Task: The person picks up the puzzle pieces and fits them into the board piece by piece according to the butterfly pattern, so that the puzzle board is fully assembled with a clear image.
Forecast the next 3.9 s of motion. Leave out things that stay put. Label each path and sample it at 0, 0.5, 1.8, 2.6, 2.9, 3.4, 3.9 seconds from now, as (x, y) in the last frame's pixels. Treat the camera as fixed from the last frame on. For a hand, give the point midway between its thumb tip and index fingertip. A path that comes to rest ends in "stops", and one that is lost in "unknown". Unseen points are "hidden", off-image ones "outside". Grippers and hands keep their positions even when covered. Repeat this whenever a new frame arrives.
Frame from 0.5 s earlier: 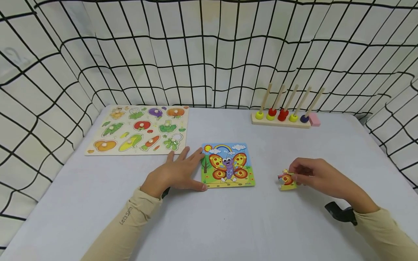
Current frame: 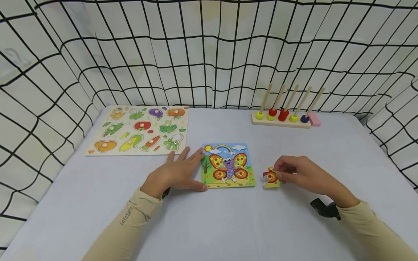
butterfly wing puzzle piece: (271, 178) (259, 176) (244, 174) stops
right hand: (266, 174) (255, 172) (241, 170) (238, 170) stops

